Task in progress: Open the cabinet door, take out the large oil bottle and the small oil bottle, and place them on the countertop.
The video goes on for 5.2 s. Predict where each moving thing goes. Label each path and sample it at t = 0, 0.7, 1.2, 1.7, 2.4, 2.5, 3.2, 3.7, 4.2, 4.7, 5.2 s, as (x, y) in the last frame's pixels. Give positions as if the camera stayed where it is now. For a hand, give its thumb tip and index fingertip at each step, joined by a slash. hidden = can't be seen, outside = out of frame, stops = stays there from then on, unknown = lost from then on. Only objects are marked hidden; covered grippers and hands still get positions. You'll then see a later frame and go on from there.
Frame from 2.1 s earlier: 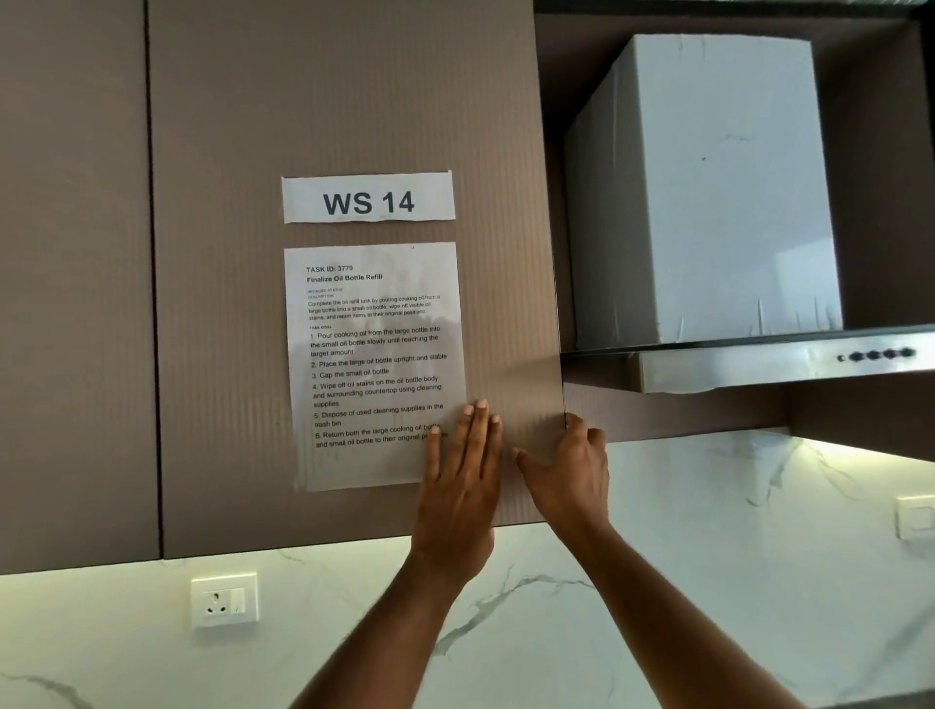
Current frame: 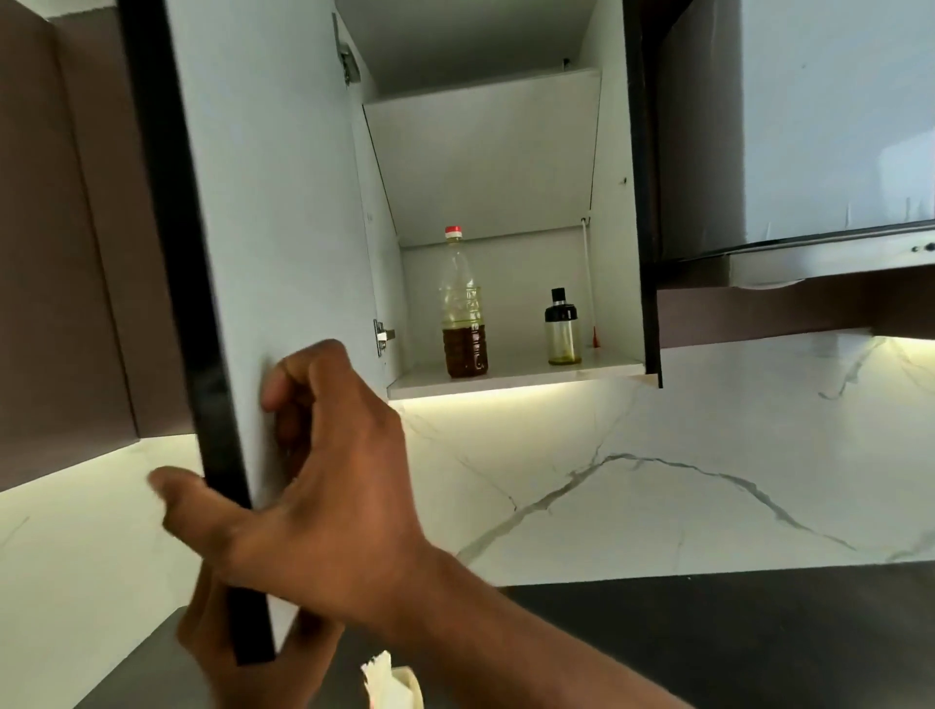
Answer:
brown cabinet door with grey inside: (263, 263) (202, 294) (197, 290) (354, 443) stops
large clear plastic oil bottle: (462, 310) (462, 310) (462, 310) (462, 310) (462, 310) (463, 307) (467, 299) (483, 391) (517, 593) (512, 704) outside
red bottle cap: (453, 231) (453, 231) (453, 231) (453, 231) (453, 231) (455, 229) (449, 214) (463, 296) (510, 510) (504, 643) (494, 651)
small glass oil bottle: (562, 341) (562, 341) (562, 341) (562, 341) (562, 341) (562, 341) (564, 336) (569, 413) (593, 603) outside outside
black bottle cap with oil brush: (560, 308) (560, 308) (560, 308) (560, 308) (560, 308) (560, 308) (564, 304) (566, 372) (587, 561) (592, 686) (602, 702)
right hand: (170, 479)/(276, 407) (109, 517)/(150, 425) (193, 499)/(231, 443) (315, 456)/(331, 409) (546, 325)/(581, 294) (541, 329)/(581, 300) (537, 324)/(570, 308) (536, 400)/(572, 372) (562, 598)/(593, 558) outside/(601, 682) outside/(609, 696)

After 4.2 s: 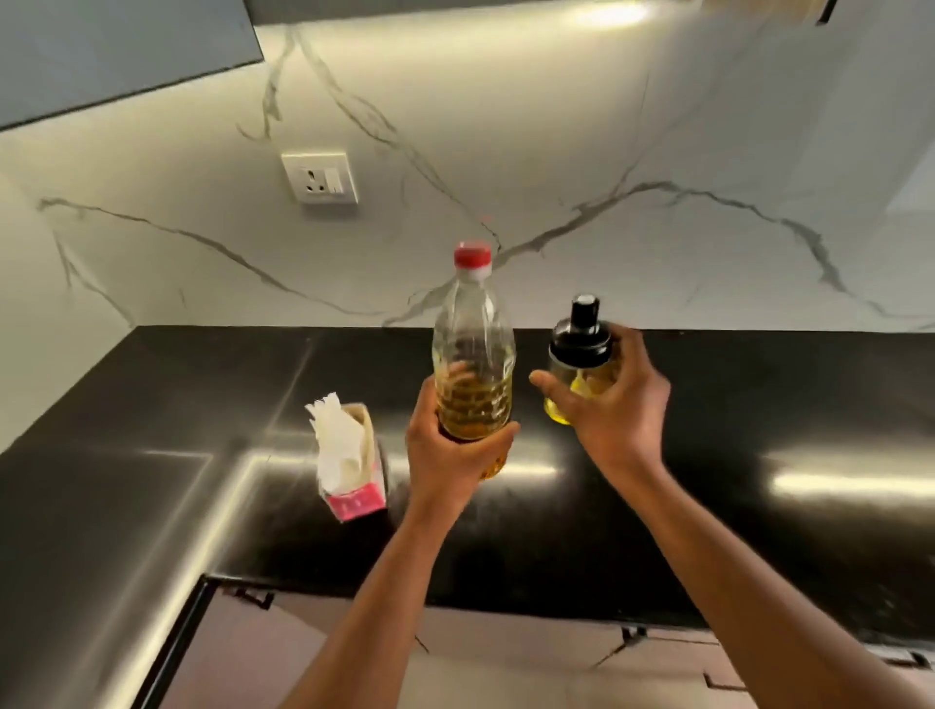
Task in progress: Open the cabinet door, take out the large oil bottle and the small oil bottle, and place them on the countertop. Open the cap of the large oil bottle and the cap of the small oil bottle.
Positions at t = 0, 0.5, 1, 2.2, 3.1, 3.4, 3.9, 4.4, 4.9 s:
large clear plastic oil bottle: (473, 365) (462, 453) (456, 454) (452, 451) (450, 467) stops
red bottle cap: (472, 254) (458, 404) (448, 406) (448, 398) stops
small glass oil bottle: (576, 386) (555, 474) (562, 481) stops
black bottle cap with oil brush: (581, 336) (553, 449) (561, 459) stops
left hand: (520, 427)/(469, 375) (497, 499)/(457, 453) (491, 498)/(452, 449) (476, 490)/(428, 432) (449, 416)/(448, 380) (459, 405)/(439, 383) (460, 404)/(440, 375) (459, 401)/(436, 380) (458, 403)/(432, 379)
right hand: (534, 377)/(590, 328) (523, 477)/(564, 441) (529, 484)/(568, 448) (544, 495)/(607, 441) (440, 446)/(450, 399) (444, 446)/(455, 403) (446, 447)/(454, 402) (441, 445)/(455, 401) (440, 443)/(452, 398)

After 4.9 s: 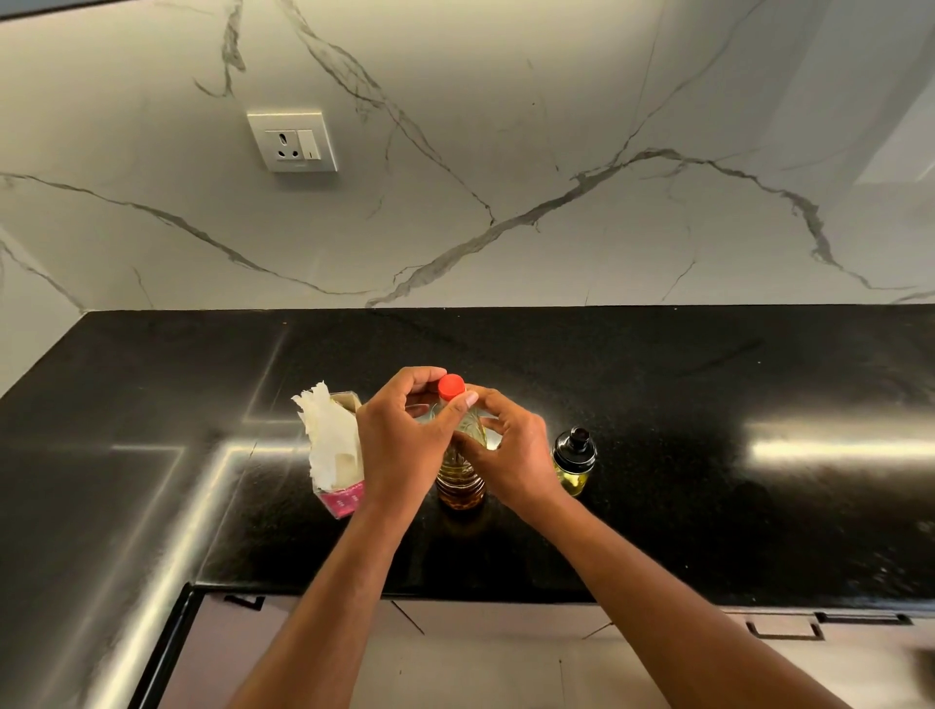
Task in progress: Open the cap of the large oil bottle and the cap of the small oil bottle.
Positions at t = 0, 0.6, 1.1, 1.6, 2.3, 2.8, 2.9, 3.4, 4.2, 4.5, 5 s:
large clear plastic oil bottle: (460, 456) (458, 455) (458, 447) (449, 444) stops
red bottle cap: (451, 386) (450, 387) (450, 383) (513, 487) (500, 505) stops
left hand: (470, 393)/(439, 366) (428, 412)/(433, 371) (480, 454)/(448, 396) (468, 446)/(433, 390) (466, 450)/(427, 395) (566, 511)/(532, 448) (580, 507)/(536, 442) (589, 474)/(576, 440) (588, 479)/(576, 442) (586, 481)/(576, 452) (585, 484)/(574, 458)
right hand: (449, 435)/(459, 387) (443, 409)/(457, 361) (445, 392)/(456, 367) (510, 492)/(521, 469) (497, 522)/(508, 488) (573, 460)/(602, 423) (561, 467)/(592, 424) (554, 460)/(576, 437) (565, 470)/(562, 427) (546, 446)/(584, 435) (543, 441)/(578, 428)

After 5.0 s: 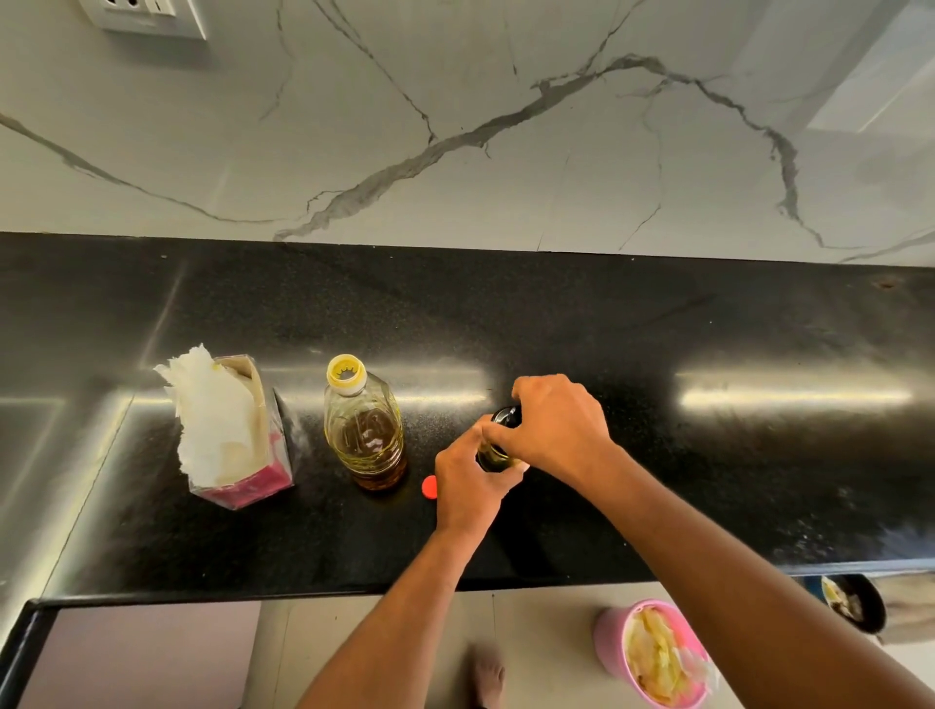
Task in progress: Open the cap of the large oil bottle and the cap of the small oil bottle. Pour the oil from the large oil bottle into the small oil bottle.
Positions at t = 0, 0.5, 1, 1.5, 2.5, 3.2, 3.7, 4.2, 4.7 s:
small glass oil bottle: (497, 453) (494, 455) (493, 452) (490, 450) (478, 455) stops
black bottle cap with oil brush: (508, 420) (504, 422) (516, 412) (587, 419) (568, 485) (570, 483) (569, 475) (568, 476) (576, 474)
left hand: (527, 466)/(516, 438) (523, 467)/(511, 441) (527, 467)/(510, 430) (518, 475)/(499, 435) (507, 481)/(486, 440) (509, 494)/(445, 429) (487, 513)/(428, 453) (532, 547)/(530, 511) (553, 473)/(537, 434)
right hand: (481, 422)/(522, 406) (474, 431)/(514, 408) (500, 444)/(503, 391) (562, 443)/(580, 399) (540, 494)/(567, 445) (543, 499)/(568, 450) (548, 497)/(572, 447) (562, 505)/(589, 450) (576, 501)/(587, 460)

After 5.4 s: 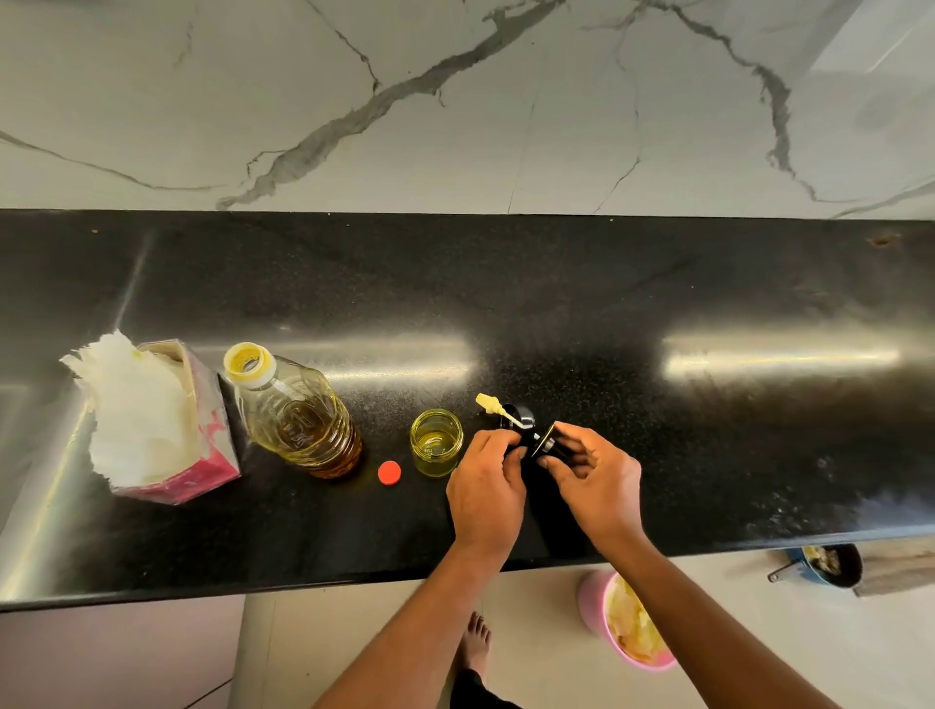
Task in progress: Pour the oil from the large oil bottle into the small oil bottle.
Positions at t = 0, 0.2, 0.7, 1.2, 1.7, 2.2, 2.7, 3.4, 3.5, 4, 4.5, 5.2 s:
large clear plastic oil bottle: (294, 415) (294, 415) (294, 415) (294, 415) (294, 415) (294, 415) (294, 415) (294, 415) (294, 415) (294, 411) (296, 409) (251, 336)
small glass oil bottle: (435, 441) (435, 441) (435, 441) (435, 441) (435, 441) (435, 441) (435, 441) (435, 441) (435, 441) (435, 441) (438, 439) (452, 332)
left hand: (515, 447)/(518, 439) (517, 451)/(521, 439) (532, 433)/(524, 437) (554, 440)/(506, 427) (542, 462)/(526, 452) (540, 470)/(516, 446) (457, 493)/(450, 486) (315, 428)/(216, 371) (325, 411)/(236, 349) (355, 438)/(278, 382) (355, 430)/(290, 395) (312, 415)/(207, 329)
right hand: (547, 465)/(556, 427) (555, 461)/(561, 422) (553, 466)/(558, 426) (541, 476)/(560, 422) (547, 467)/(551, 415) (538, 476)/(562, 405) (514, 468)/(550, 386) (341, 496)/(391, 395) (305, 490)/(353, 381) (389, 471)/(463, 386) (398, 477)/(434, 414) (374, 397)/(433, 318)

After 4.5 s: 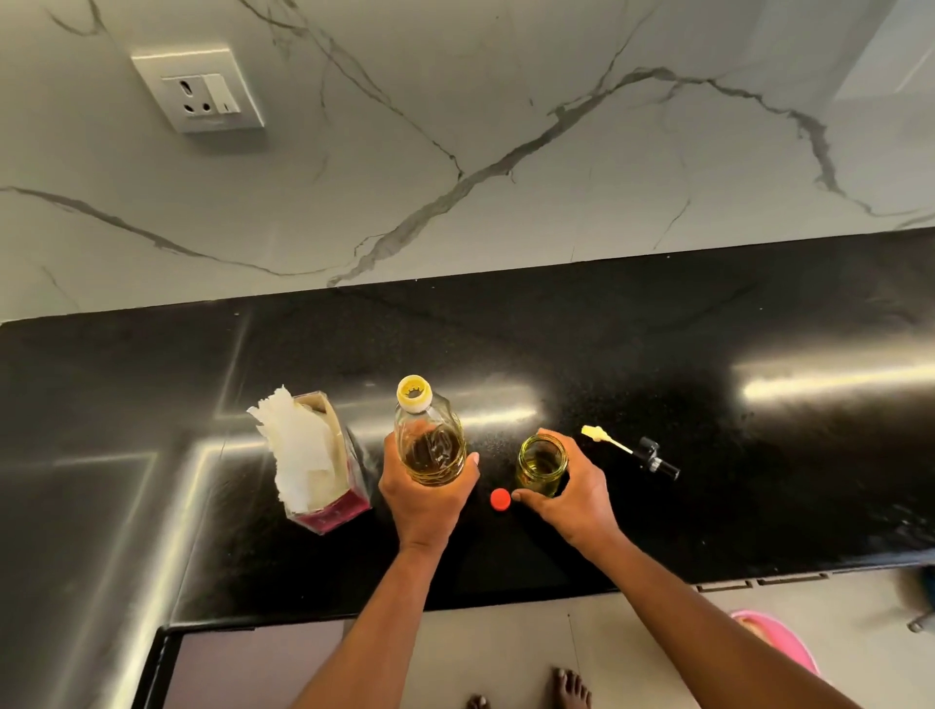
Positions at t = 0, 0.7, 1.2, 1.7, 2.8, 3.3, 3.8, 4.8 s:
large clear plastic oil bottle: (430, 439) (423, 371) (417, 347) (373, 297) (314, 228) (315, 196) (308, 177) (278, 123)
small glass oil bottle: (541, 466) (577, 356) (581, 349) (584, 333) (594, 297) (610, 293) (608, 284) (612, 270)
left hand: (480, 454)/(423, 428) (468, 432)/(396, 367) (431, 432)/(369, 328) (373, 398)/(312, 253) (314, 317)/(264, 137) (311, 291)/(263, 93) (293, 276)/(258, 67) (259, 228)/outside
right hand: (513, 501)/(537, 441) (534, 406)/(571, 342) (545, 397)/(580, 317) (549, 381)/(572, 292) (558, 348)/(585, 259) (580, 346)/(604, 249) (572, 330)/(609, 239) (575, 313)/(613, 216)

